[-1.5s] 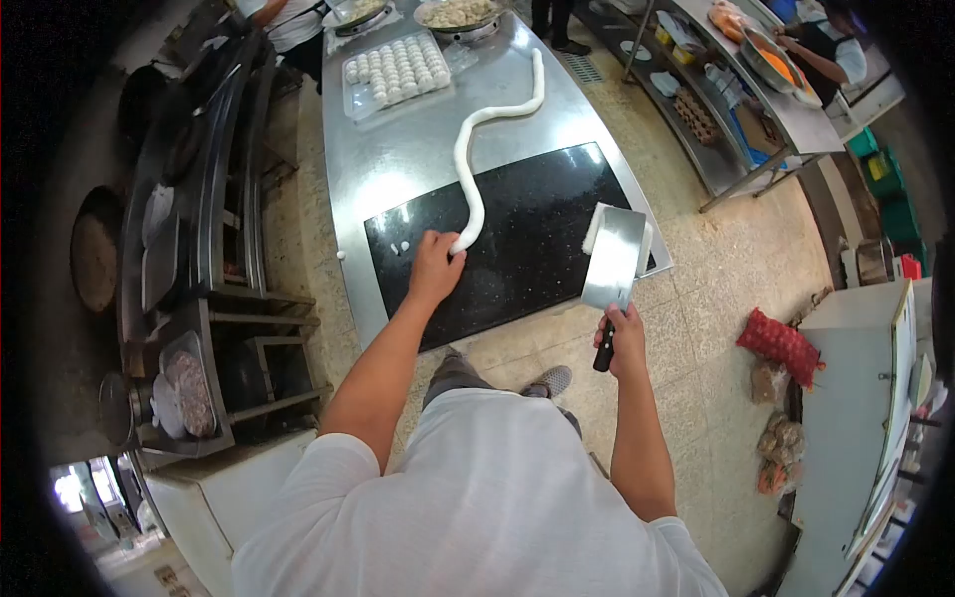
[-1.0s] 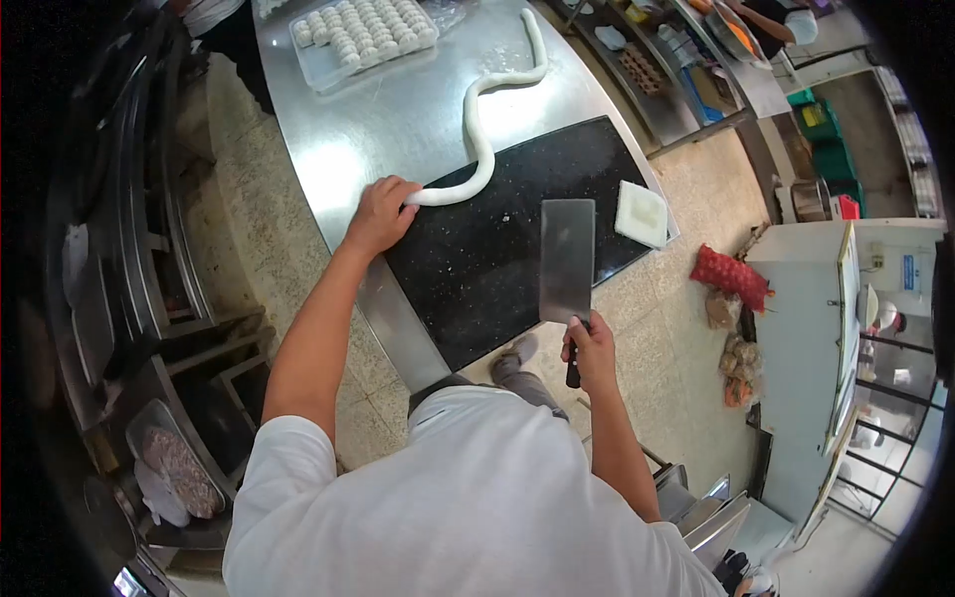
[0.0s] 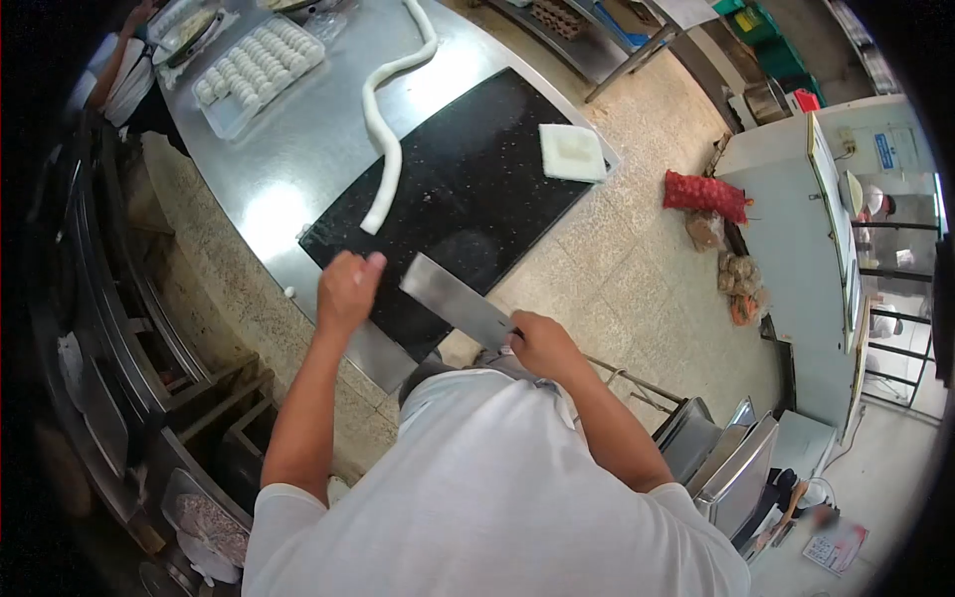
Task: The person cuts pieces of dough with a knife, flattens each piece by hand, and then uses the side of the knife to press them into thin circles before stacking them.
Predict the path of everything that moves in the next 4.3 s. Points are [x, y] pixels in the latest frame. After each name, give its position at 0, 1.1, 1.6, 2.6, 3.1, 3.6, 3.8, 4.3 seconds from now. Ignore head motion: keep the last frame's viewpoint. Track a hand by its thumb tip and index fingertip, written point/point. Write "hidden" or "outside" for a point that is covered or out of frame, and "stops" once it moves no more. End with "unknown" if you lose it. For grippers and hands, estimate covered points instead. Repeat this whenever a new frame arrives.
steel cleaver with black handle: [461, 304] [478, 308] [487, 279] [498, 270] [512, 274] [506, 272] [502, 268] [515, 257]
left hand: [380, 260]/[366, 272] [487, 289]/[506, 251] [495, 273]/[518, 235] [510, 264]/[529, 229] [526, 268]/[544, 232] [518, 266]/[539, 227] [518, 255]/[542, 217] [533, 243]/[555, 200]
right hand: [509, 333]/[515, 326] [489, 311]/[500, 313] [497, 290]/[515, 284] [511, 289]/[532, 271] [527, 293]/[545, 276] [516, 298]/[535, 279] [507, 289]/[527, 273] [519, 279]/[544, 268]

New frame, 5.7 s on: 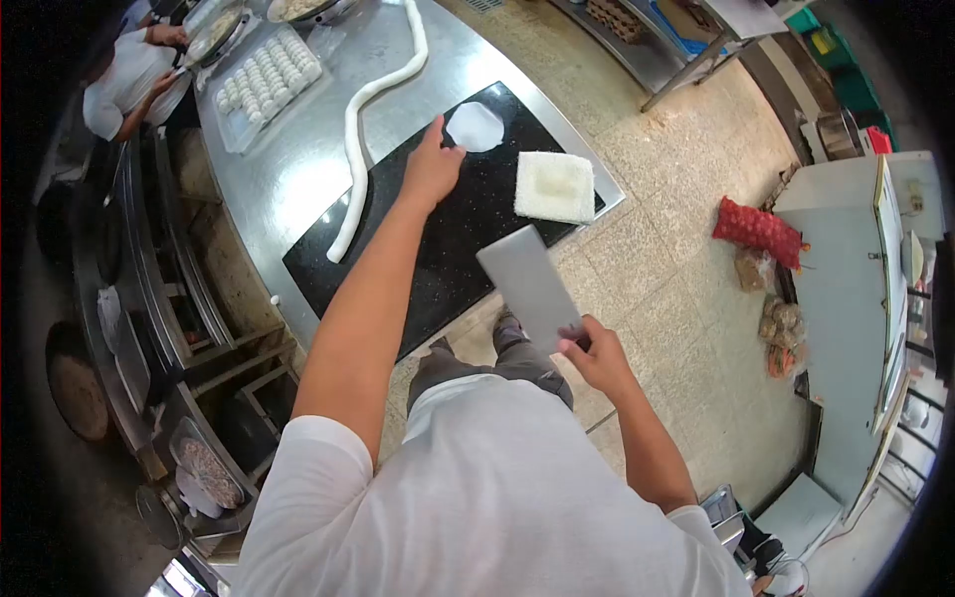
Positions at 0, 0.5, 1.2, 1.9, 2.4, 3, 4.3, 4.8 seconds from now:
steel cleaver with black handle: [533, 291] [540, 234] [376, 294] [544, 230] [438, 301] [421, 353] [448, 319] [460, 294]
white dough piece: hidden hidden [310, 257] [358, 292] [396, 319] stops
left hand: [449, 134]/[438, 110] [333, 257]/[320, 247] [326, 249]/[323, 250] [447, 313]/[457, 268] [460, 293]/[488, 254] [438, 350]/[468, 313] [475, 309]/[498, 265] [485, 279]/[507, 227]
right hand: [560, 337]/[570, 330] [532, 271]/[533, 274] [411, 329]/[416, 319] [552, 253]/[545, 263] [443, 316]/[464, 321] [422, 383]/[450, 369] [452, 344]/[482, 327] [467, 313]/[501, 296]

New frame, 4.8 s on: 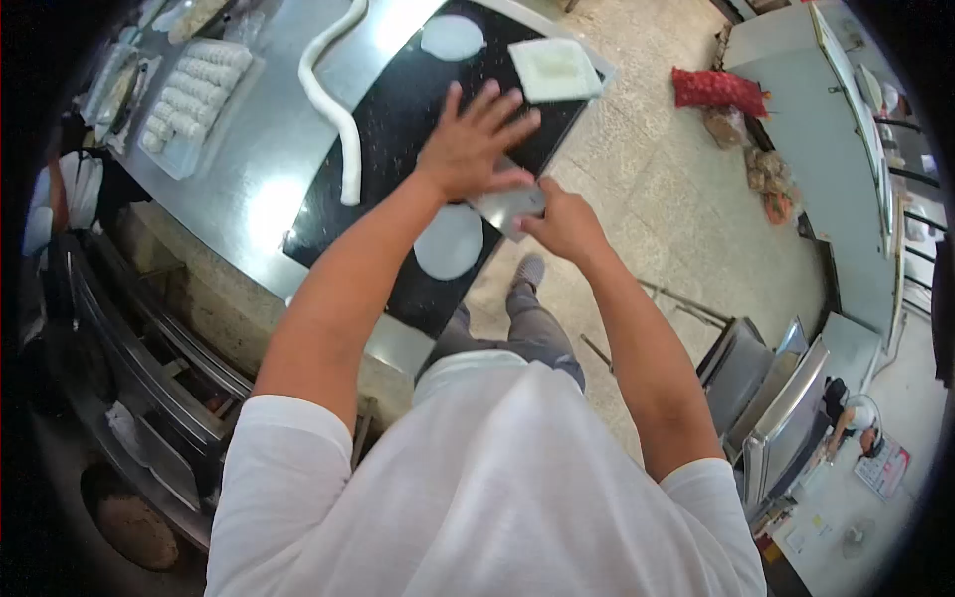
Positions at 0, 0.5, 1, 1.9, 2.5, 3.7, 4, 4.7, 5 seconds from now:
steel cleaver with black handle: [504, 199] [523, 263] [491, 250] [456, 151] [501, 247] [485, 289] [481, 223] [499, 285] [492, 226]
white dough piece: [448, 242] [434, 245] [461, 183] [446, 45] stops
left hand: [528, 170]/[535, 110] [445, 227]/[433, 211] [439, 160]/[431, 141] [358, 187]/[338, 186] [416, 270]/[401, 268] [497, 295]/[517, 249] [499, 209]/[514, 161] [517, 284]/[534, 237] [503, 217]/[513, 166]
right hand: [517, 217]/[542, 190] [553, 312]/[571, 299] [530, 268]/[536, 245] [509, 187]/[512, 179] [550, 285]/[560, 278] [504, 320]/[521, 301] [499, 252]/[523, 227] [517, 309]/[536, 279] [510, 253]/[528, 219]

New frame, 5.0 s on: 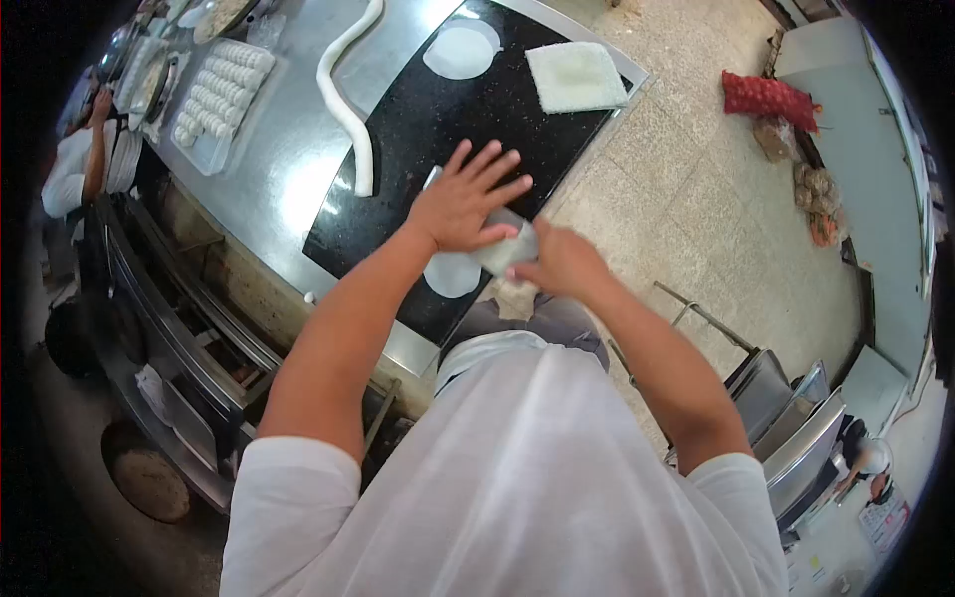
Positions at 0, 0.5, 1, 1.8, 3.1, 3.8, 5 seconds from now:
steel cleaver with black handle: [500, 242] [511, 247] [515, 221] [440, 274] [577, 184] [487, 269] [557, 267]
long white dough rope: [324, 75] [324, 75] [324, 75] [324, 75] [260, 181] [317, 226] [302, 229]
white dough piece: [452, 273] [452, 273] [452, 273] [443, 271] [460, 55] stops
left hand: [511, 233]/[525, 181] [528, 231]/[539, 176] [533, 203]/[550, 145] [436, 262]/[434, 245] [242, 321]/[259, 280] [397, 269]/[376, 250] [474, 275]/[464, 244]
right hand: [516, 270]/[539, 235] [527, 274]/[551, 240] [530, 246]/[560, 217] [483, 295]/[497, 273] [576, 234]/[585, 230] [519, 331]/[523, 314] [588, 322]/[596, 316]

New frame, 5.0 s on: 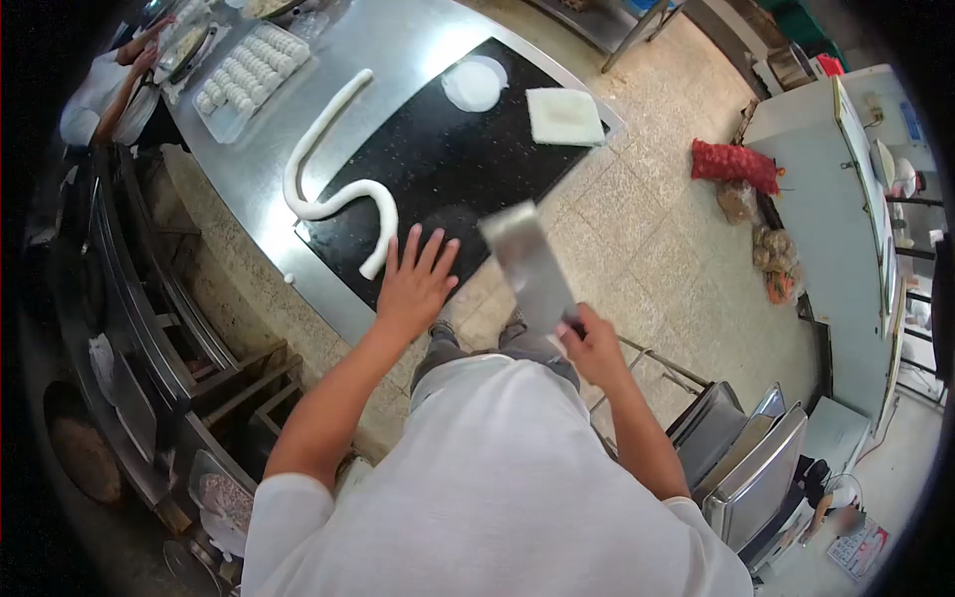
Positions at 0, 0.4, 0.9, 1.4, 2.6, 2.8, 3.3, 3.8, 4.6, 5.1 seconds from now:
steel cleaver with black handle: [531, 273] [575, 143] [479, 270] [488, 251] [492, 279] [515, 253] [506, 249] [493, 323] [434, 223] [442, 227]
white dough piece: hidden hidden hidden [452, 267] [452, 267] [452, 267] [452, 267] [457, 266] [453, 243] [446, 239]
left hand: [454, 274]/[450, 244] [498, 238]/[501, 194] [492, 251]/[512, 210] [500, 244]/[524, 205] [504, 269]/[523, 229] [530, 244]/[547, 204] [520, 242]/[540, 198] [488, 239]/[462, 231] [487, 242]/[460, 230] [462, 236]/[454, 236]
right hand: [557, 324]/[564, 321] [589, 160]/[582, 174] [490, 280]/[503, 284] [498, 278]/[521, 254] [507, 300]/[531, 274] [526, 278]/[549, 256] [514, 271]/[538, 255] [513, 365]/[537, 352] [487, 261]/[498, 246] [487, 263]/[503, 244]

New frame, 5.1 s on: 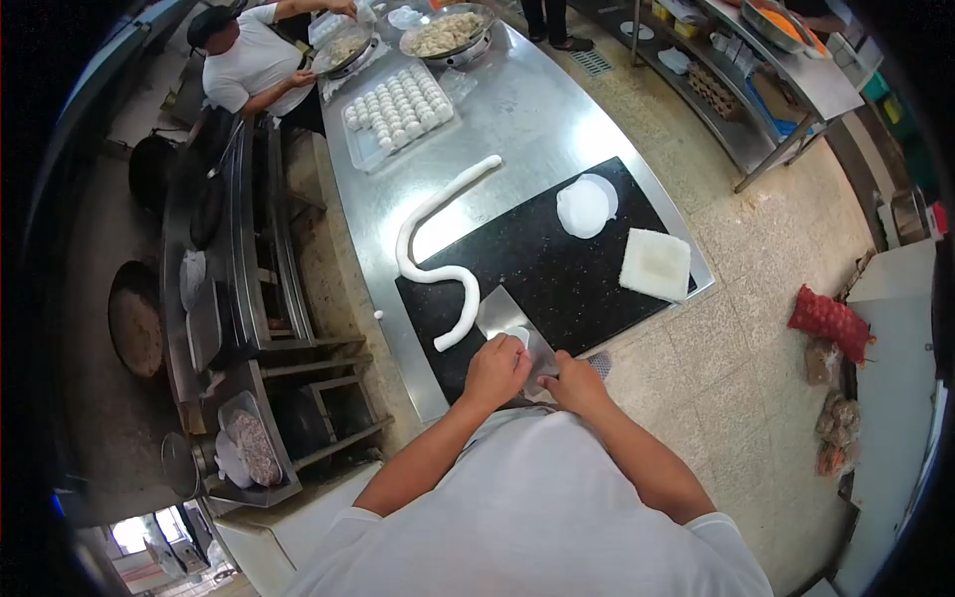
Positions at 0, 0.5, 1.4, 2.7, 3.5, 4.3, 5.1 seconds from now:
steel cleaver with black handle: [515, 331] [515, 375] [667, 325] [653, 315] [449, 363] [609, 397] [528, 378]
white dough piece: [516, 340] [482, 354] [593, 210] [381, 81] hidden hidden hidden
white dough piece: hidden hidden hidden hidden [442, 341] hidden [497, 372]
left hand: [524, 349]/[518, 346] [468, 333]/[473, 316] [603, 190]/[603, 171] [361, 89]/[349, 91] [442, 344]/[433, 332] [522, 369]/[529, 340] [549, 374]/[578, 343]
right hand: [539, 376]/[560, 364] [530, 412]/[550, 401] [666, 365]/[672, 366] [648, 354]/[655, 357] [481, 416]/[483, 406] [615, 446]/[616, 444] [544, 386]/[558, 388]

